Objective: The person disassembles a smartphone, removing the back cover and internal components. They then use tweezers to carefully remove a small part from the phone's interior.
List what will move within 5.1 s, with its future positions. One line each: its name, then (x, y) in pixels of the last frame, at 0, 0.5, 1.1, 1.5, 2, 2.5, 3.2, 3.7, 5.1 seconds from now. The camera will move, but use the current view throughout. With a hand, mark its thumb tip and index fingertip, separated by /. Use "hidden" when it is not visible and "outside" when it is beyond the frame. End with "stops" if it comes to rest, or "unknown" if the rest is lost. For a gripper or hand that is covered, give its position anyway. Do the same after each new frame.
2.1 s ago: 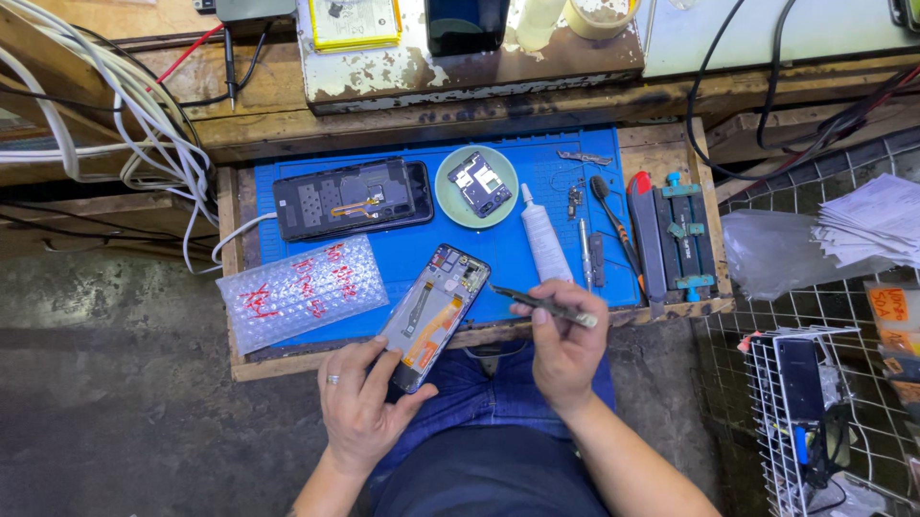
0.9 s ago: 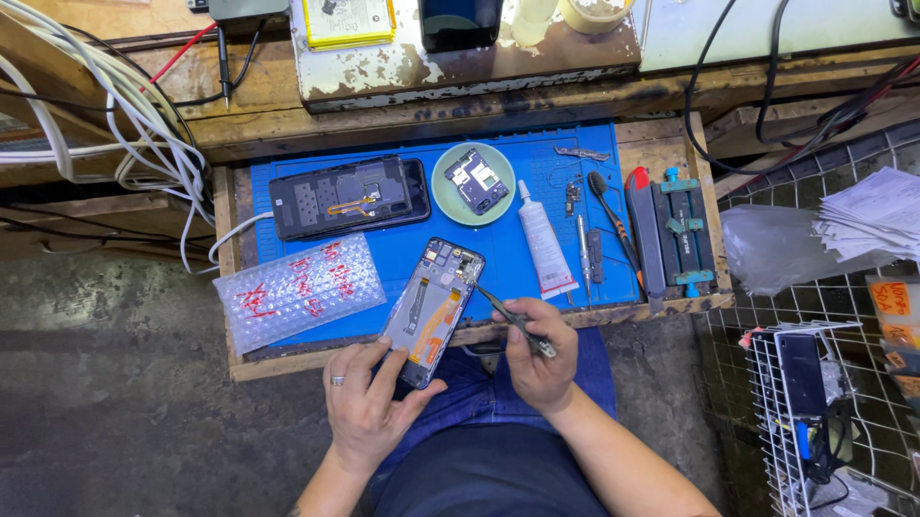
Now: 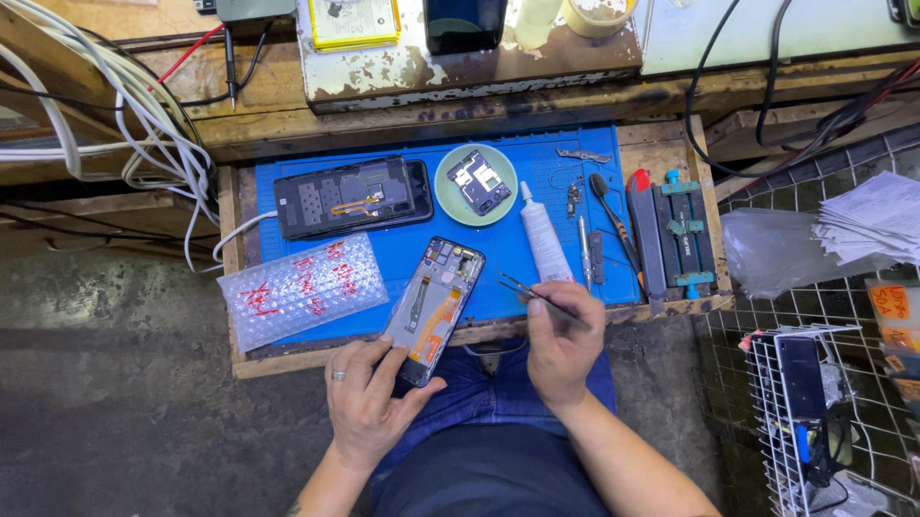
opened smartphone with orange flex cable: (433, 310) (427, 309) (425, 307) (417, 303) (405, 289) (400, 288) (400, 287) (399, 290) (403, 296)
metal tweezers: (542, 302) (493, 279) (500, 268) (501, 255) (492, 254) (519, 294) (532, 371) (651, 365) (668, 353)
left hand: (443, 380)/(400, 348) (440, 381)/(399, 349) (437, 380)/(396, 348) (392, 364)/(373, 337) (346, 320)/(351, 322) (338, 316)/(346, 325) (341, 313)/(346, 321) (344, 320)/(348, 319) (353, 322)/(355, 317)
right hand: (535, 303)/(556, 296) (473, 280)/(467, 253) (476, 273)/(481, 266) (473, 271)/(480, 245) (465, 263)/(472, 232) (498, 297)/(498, 289) (517, 379)/(511, 360) (650, 371)/(643, 350) (649, 344)/(653, 330)

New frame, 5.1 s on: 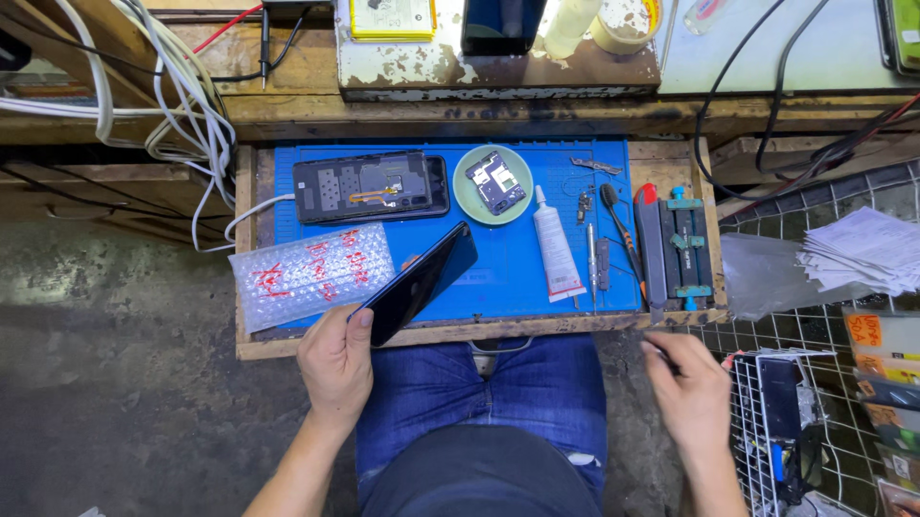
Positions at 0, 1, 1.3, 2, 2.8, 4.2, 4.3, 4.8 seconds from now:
opened smartphone with orange flex cable: (415, 284) (411, 284) (411, 282) (448, 292) (488, 304) stops
metal tweezers: (664, 356) (573, 266) (542, 234) (525, 295) (584, 336) (574, 297) (574, 297) (565, 300)
left hand: (366, 306)/(366, 302) (363, 310)/(363, 308) (363, 308)/(363, 310) (435, 344)/(419, 327) (486, 381)/(465, 340) stops
right hand: (646, 347)/(651, 334) (490, 214)/(485, 200) (520, 222)/(518, 211) (493, 296)/(490, 277) (617, 303)/(574, 307) (586, 276)/(573, 267) (585, 277)/(572, 267) (579, 280)/(569, 269)

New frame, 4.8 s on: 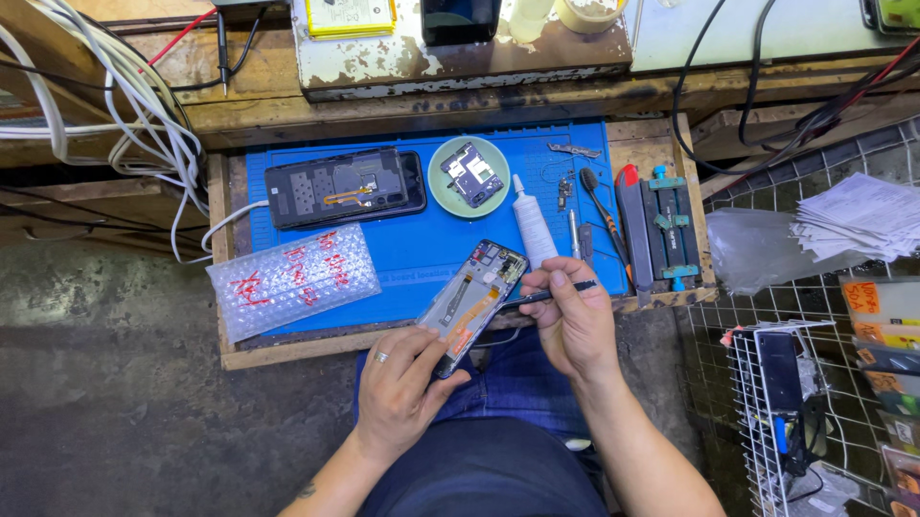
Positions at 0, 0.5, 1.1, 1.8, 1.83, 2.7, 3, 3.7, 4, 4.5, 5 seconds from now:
metal tweezers: (548, 294) (545, 301) (541, 303) (536, 305) (536, 305) (539, 308) (545, 309) (561, 309) (554, 309) (528, 316) (522, 313)
left hand: (469, 380)/(442, 341) (468, 375)/(441, 338) (465, 369)/(438, 336) (462, 356)/(437, 331) (462, 355)/(437, 330) (459, 352)/(434, 330) (458, 350)/(432, 328) (447, 339)/(429, 324) stops
right hand: (560, 273)/(550, 263) (556, 280)/(546, 270) (558, 283)/(545, 271) (558, 281)/(542, 271) (558, 281)/(542, 271) (560, 283)/(541, 277) (559, 290)/(541, 278) (554, 299)/(540, 284) (584, 278)/(555, 273) (499, 312)/(501, 276) (484, 307)/(479, 294)

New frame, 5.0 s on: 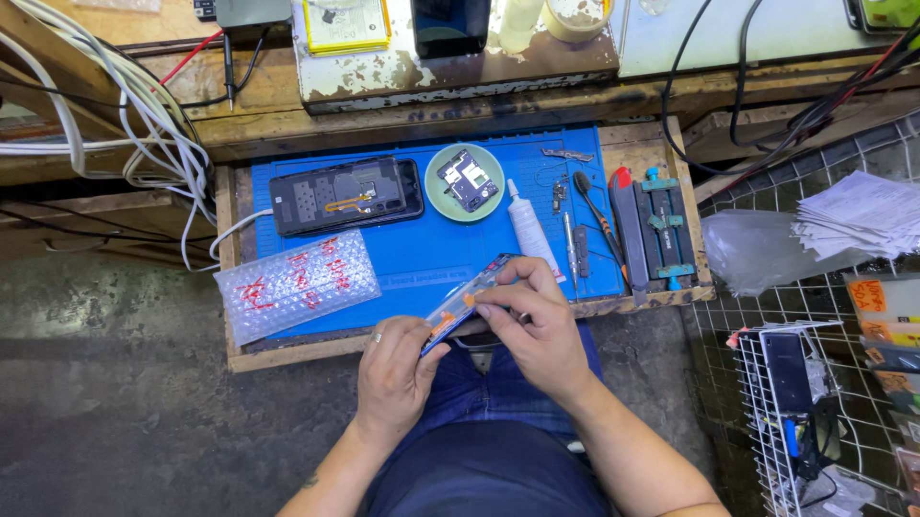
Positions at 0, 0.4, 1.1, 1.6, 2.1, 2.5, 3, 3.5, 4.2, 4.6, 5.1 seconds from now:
opened smartphone with orange flex cable: (463, 303) (465, 295) (446, 278) (447, 280) (442, 279) (444, 280) (449, 284) (458, 295) (433, 305) (429, 298) (417, 295)
metal tweezers: (520, 317) (517, 343) (579, 370) (619, 367) (636, 377) (638, 373) (599, 352) (503, 305) (504, 313) (523, 336) (514, 353)
left hand: (448, 345)/(430, 327) (439, 333)/(426, 323) (399, 294)/(402, 304) (401, 297)/(403, 310) (413, 311)/(411, 301) (414, 323)/(414, 301) (421, 333)/(421, 306) (435, 341)/(435, 318) (459, 381)/(444, 348) (462, 366)/(436, 334) (456, 362)/(430, 337)
right hand: (484, 313)/(478, 300) (490, 324)/(485, 312) (560, 368)/(556, 347) (609, 359)/(614, 361) (622, 378)/(634, 379) (625, 369)/(633, 371) (601, 328)/(581, 329) (502, 309)/(509, 282) (508, 317)/(492, 278) (529, 345)/(523, 321) (513, 365)/(511, 340)

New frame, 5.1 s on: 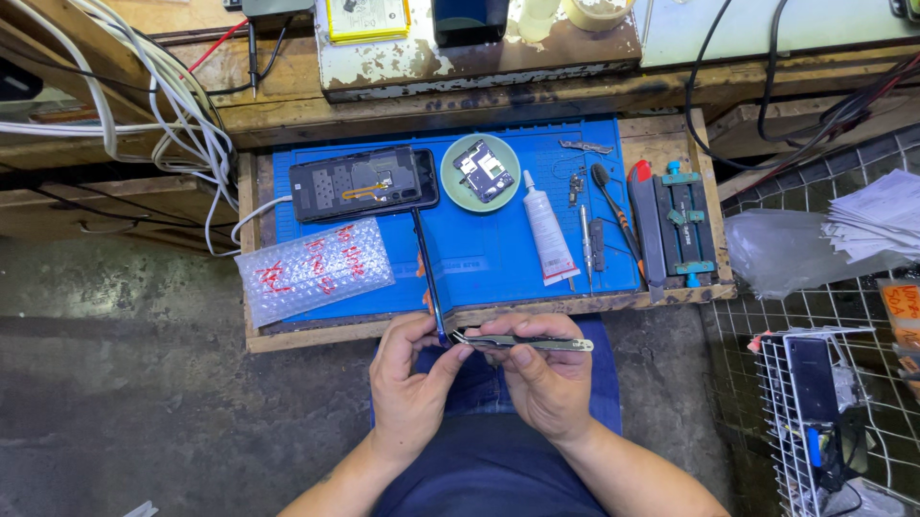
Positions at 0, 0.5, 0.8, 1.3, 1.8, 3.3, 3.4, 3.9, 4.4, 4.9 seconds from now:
opened smartphone with orange flex cable: (430, 280) (432, 279) (435, 281) (438, 281) (440, 283) (464, 294) (465, 294) (441, 288) stops
metal tweezers: (525, 342) (508, 346) (499, 346) (496, 347) (497, 367) (510, 395) (510, 383) (525, 328) (480, 354) (454, 366)
left hand: (466, 348)/(440, 322) (451, 350)/(432, 324) (446, 351)/(429, 325) (451, 353)/(435, 330) (453, 355)/(437, 332) (479, 377)/(468, 345) (480, 377)/(469, 343) (465, 367)/(449, 340) (441, 357)/(427, 330) (442, 359)/(438, 333)
right hand: (523, 354)/(522, 328) (492, 359)/(505, 336) (485, 359)/(498, 336) (479, 360)/(494, 337) (470, 371)/(490, 351) (480, 368)/(481, 349) (479, 356)/(485, 344) (507, 312)/(501, 304) (464, 356)/(458, 336) (454, 358)/(439, 338)

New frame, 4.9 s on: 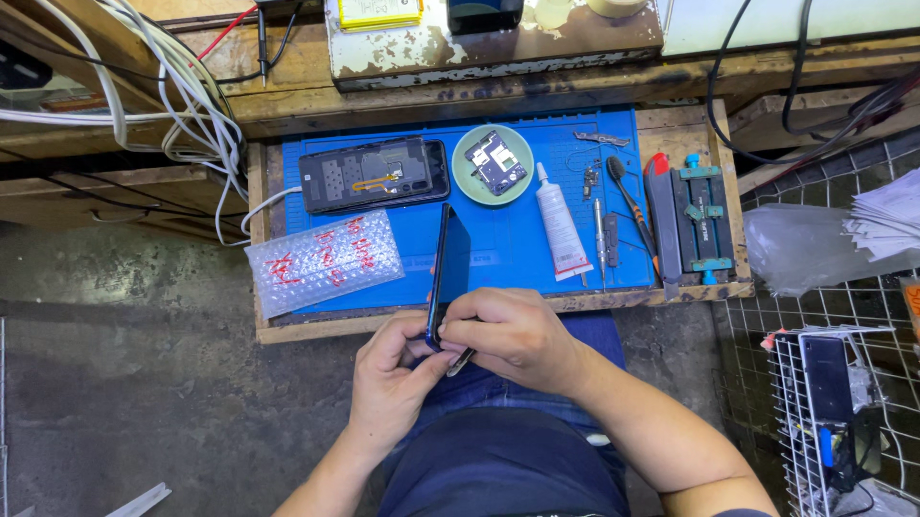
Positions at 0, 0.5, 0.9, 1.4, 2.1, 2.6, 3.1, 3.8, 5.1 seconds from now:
opened smartphone with orange flex cable: (447, 276) (453, 274) (453, 269) (455, 269) (457, 268) (458, 270) (448, 267) (461, 274) (504, 273)
metal tweezers: (461, 360) (471, 351) (470, 343) (471, 341) (477, 351) (492, 315) (490, 311) (493, 310) (536, 328)
left hand: (450, 353)/(446, 328) (457, 349)/(452, 321) (456, 343)/(453, 319) (453, 341)/(451, 317) (462, 340)/(453, 315) (465, 346)/(454, 318) (449, 340)/(443, 312) (466, 349)/(457, 319) (506, 349)/(501, 321)
right hand: (461, 353)/(447, 332) (462, 339)/(453, 324) (456, 332)/(452, 316) (452, 330)/(450, 315) (464, 337)/(457, 316) (474, 308)/(478, 299) (474, 307)/(467, 297) (471, 323)/(460, 312) (512, 335)/(509, 329)

